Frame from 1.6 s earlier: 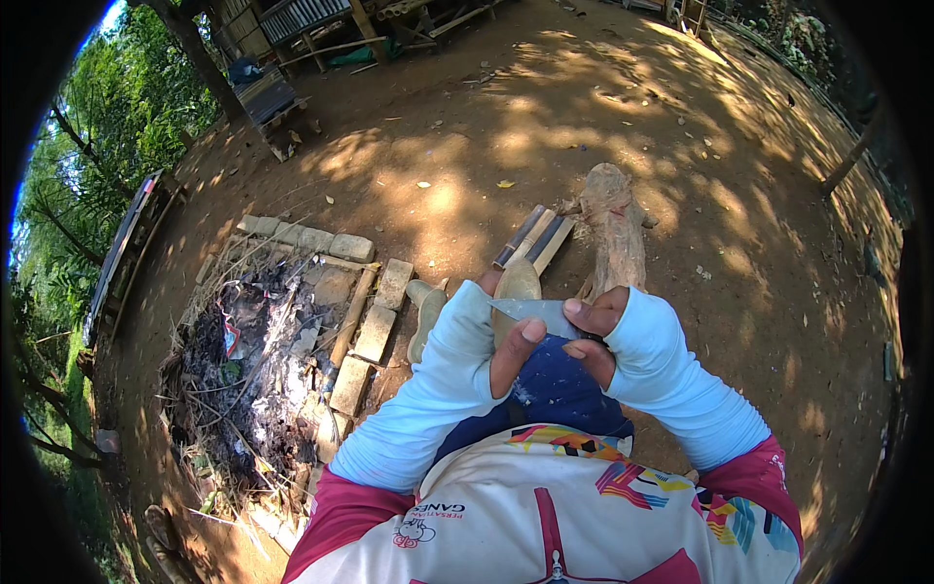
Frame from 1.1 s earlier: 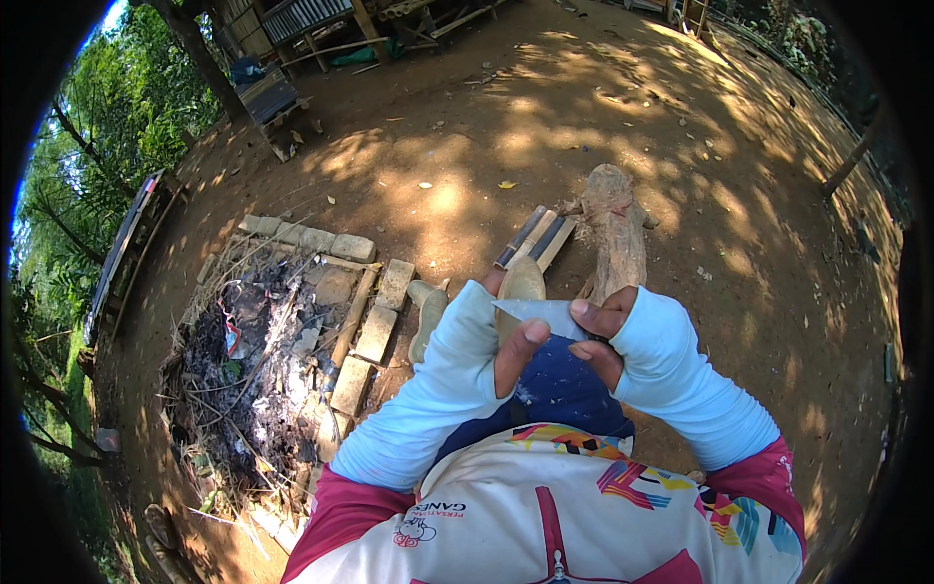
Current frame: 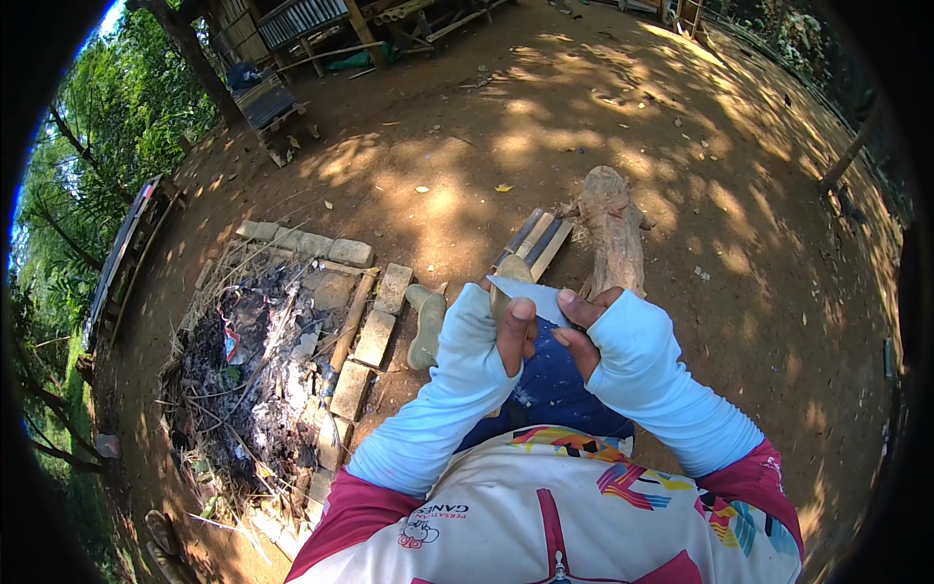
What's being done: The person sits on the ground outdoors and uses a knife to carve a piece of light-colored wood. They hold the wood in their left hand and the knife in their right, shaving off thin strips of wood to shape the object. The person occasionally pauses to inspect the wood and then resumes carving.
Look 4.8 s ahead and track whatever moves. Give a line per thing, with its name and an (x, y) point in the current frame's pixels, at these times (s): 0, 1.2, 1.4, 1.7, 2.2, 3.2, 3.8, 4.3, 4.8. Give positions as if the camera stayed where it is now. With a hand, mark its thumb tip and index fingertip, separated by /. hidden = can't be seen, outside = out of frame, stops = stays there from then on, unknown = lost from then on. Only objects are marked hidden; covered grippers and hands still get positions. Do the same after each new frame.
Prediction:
carved bamboo spoon: (505, 296) (509, 312) (510, 314) (514, 314) (520, 324) (523, 322) (518, 320) (523, 325) (516, 307)
black-handled carving knife: (555, 305) (615, 278) (618, 279) (622, 290) (583, 312) (566, 314) (563, 311) (568, 318) (562, 307)
left hand: (531, 297)/(525, 301) (559, 318)/(519, 260) (560, 321)/(518, 258) (563, 327)/(522, 261) (569, 340)/(538, 273) (548, 326)/(531, 288) (547, 322)/(529, 292) (554, 328)/(538, 297) (547, 312)/(531, 296)
right hand: (564, 335)/(561, 299) (634, 274)/(612, 267) (638, 281)/(614, 270) (628, 300)/(616, 274) (594, 341)/(594, 299) (579, 337)/(572, 304) (571, 338)/(566, 303) (576, 344)/(571, 309) (569, 334)/(567, 297)

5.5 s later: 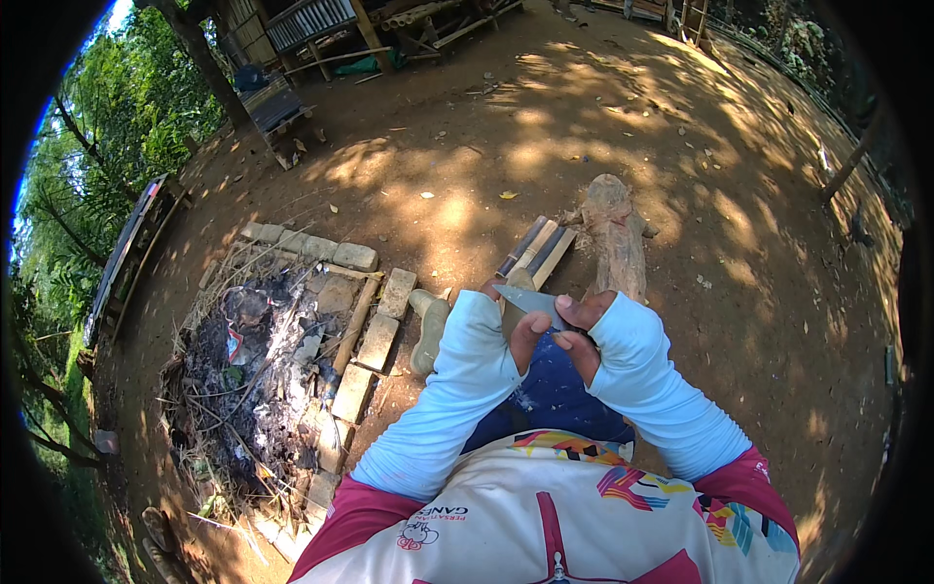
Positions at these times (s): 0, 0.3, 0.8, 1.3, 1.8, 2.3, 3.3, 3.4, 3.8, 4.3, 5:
carved bamboo spoon: (512, 312) (511, 309) (506, 297) (500, 313) (466, 280) (504, 272) (573, 287) (576, 296) (555, 333) (527, 325) (567, 318)
black-handled carving knife: (555, 311) (555, 310) (546, 297) (567, 257) (574, 321) (644, 236) (627, 175) (624, 179) (555, 250) (554, 249) (613, 237)
left hand: (548, 317)/(526, 290) (542, 314)/(518, 298) (537, 295)/(520, 290) (502, 259)/(504, 259) (398, 221)/(387, 202) (413, 293)/(404, 282) (557, 370)/(549, 363) (562, 383)/(552, 370) (547, 292)/(542, 269) (522, 287)/(528, 286) (411, 334)/(432, 340)
right hand: (562, 336)/(562, 304) (559, 338)/(560, 304) (553, 326)/(553, 294) (566, 267)/(555, 266) (543, 353)/(560, 339) (611, 242)/(619, 240) (588, 188)/(595, 173) (583, 196)/(591, 183) (539, 265)/(550, 254) (521, 278)/(533, 266) (575, 258)/(582, 254)

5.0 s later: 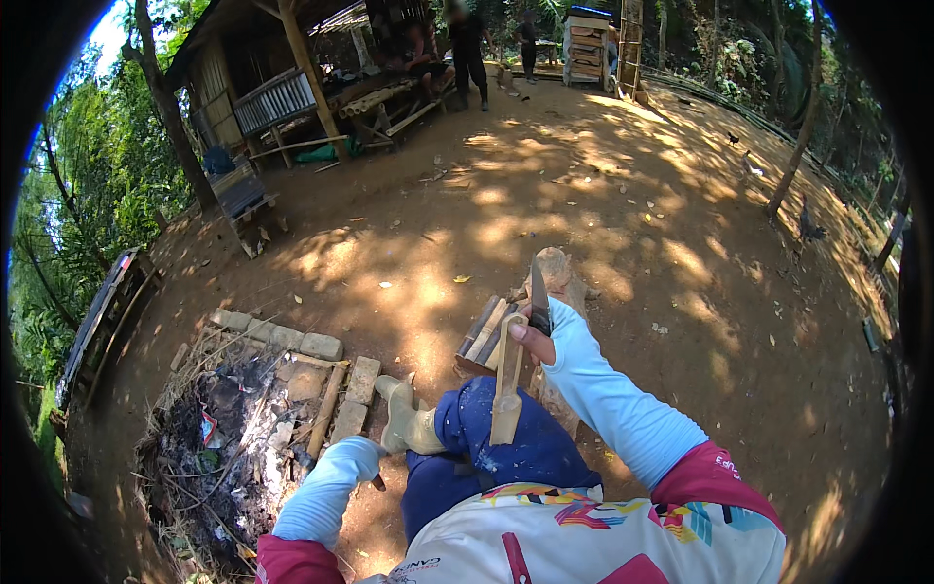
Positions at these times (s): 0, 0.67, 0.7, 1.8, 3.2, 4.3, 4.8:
carved bamboo spoon: (508, 383) (510, 386) (509, 383) (436, 414) (439, 416) (438, 409) (431, 408)
black-handled carving knife: (539, 308) (539, 315) (535, 323) (524, 363) (506, 380) (509, 379) (497, 376)
left hand: (377, 413)/(398, 418) (502, 396)/(478, 348) (503, 391)/(478, 341) (424, 351)/(445, 324) (427, 369)/(452, 349) (446, 370)/(456, 362) (437, 361)/(447, 365)
right hand: (506, 331)/(516, 327) (507, 334)/(516, 333) (502, 337)/(513, 336) (556, 381)/(528, 357) (531, 403)/(503, 373) (524, 412)/(500, 378) (512, 402)/(482, 373)

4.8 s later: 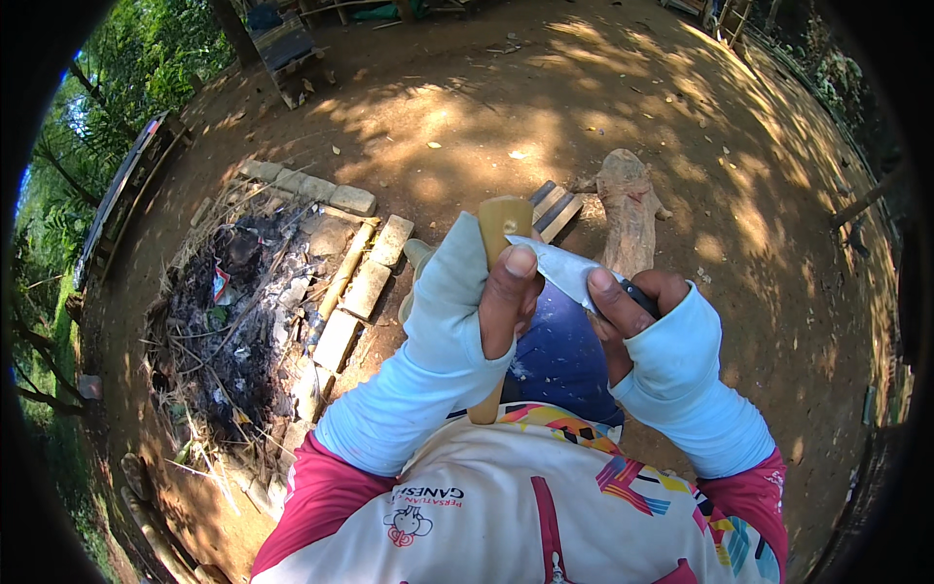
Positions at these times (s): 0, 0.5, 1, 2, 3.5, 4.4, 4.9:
carved bamboo spoon: (498, 307) (496, 304) (498, 307) (511, 314) (483, 317) (501, 315) (574, 291)
black-handled carving knife: (591, 282) (583, 275) (588, 286) (619, 284) (573, 294) (627, 249) (601, 253)
left hand: (528, 242)/(529, 248) (521, 232)/(527, 248) (527, 247)/(528, 235) (550, 251)/(550, 251) (509, 252)/(517, 244) (538, 227)/(529, 238) (601, 349)/(574, 284)
right hand: (594, 320)/(580, 274) (590, 317)/(578, 265) (599, 331)/(589, 276) (635, 331)/(618, 279) (590, 335)/(581, 285) (590, 292)/(603, 250) (582, 294)/(585, 237)

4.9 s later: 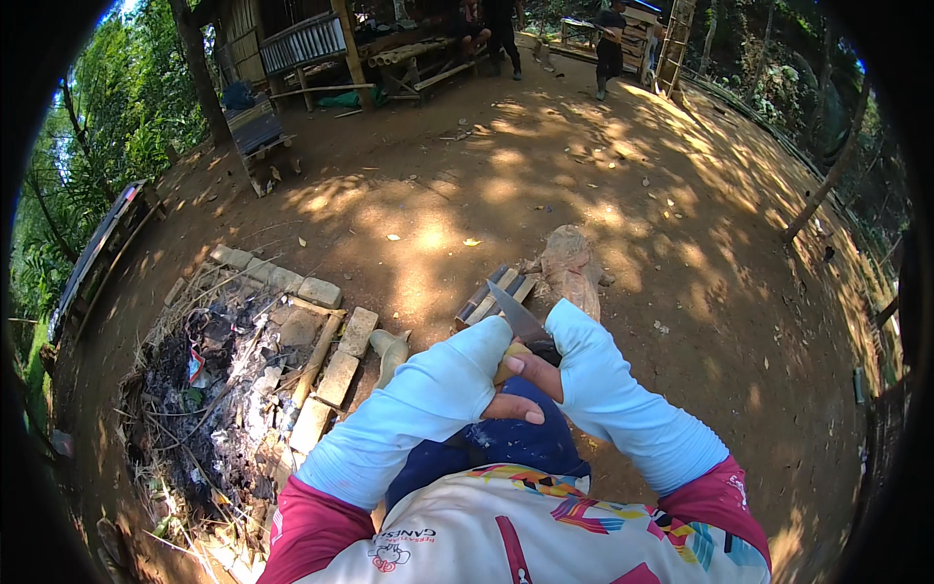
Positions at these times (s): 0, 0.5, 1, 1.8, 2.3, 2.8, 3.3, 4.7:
carved bamboo spoon: (511, 361) (455, 315) (426, 299) (407, 271) (474, 275) (565, 256) (582, 278) (579, 295)
black-handled carving knife: (528, 327) (568, 331) (503, 368) (521, 393) (531, 410) (596, 372) (592, 333) (585, 329)
left hand: (539, 403)/(513, 355) (494, 372)/(480, 348) (403, 299)/(439, 290) (384, 261)/(415, 269) (469, 264)/(477, 265) (576, 245)/(566, 250) (605, 239)/(594, 232) (597, 241)/(591, 234)
right hand: (516, 361)/(515, 316) (544, 334)/(549, 344) (478, 378)/(485, 381) (513, 411)/(504, 371) (543, 425)/(529, 390) (599, 382)/(594, 363) (598, 342)/(593, 327) (588, 328)/(585, 346)

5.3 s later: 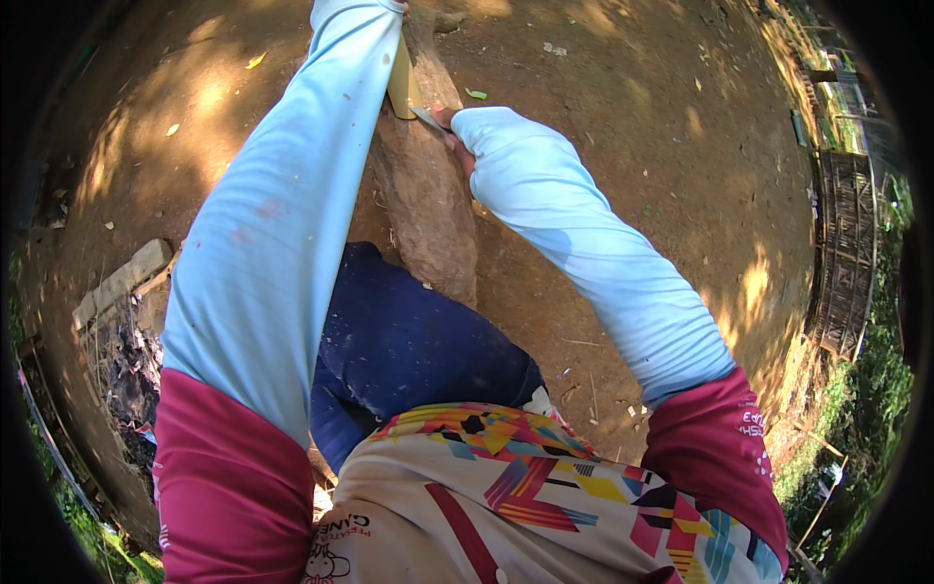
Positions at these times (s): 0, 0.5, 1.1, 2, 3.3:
black-handled carving knife: (438, 127) (436, 128) (429, 124) (435, 128) (451, 104)
right hand: (444, 113)/(453, 152) (442, 115)/(452, 141) (446, 137)/(463, 155) (459, 146)/(449, 133) (499, 116)/(483, 109)

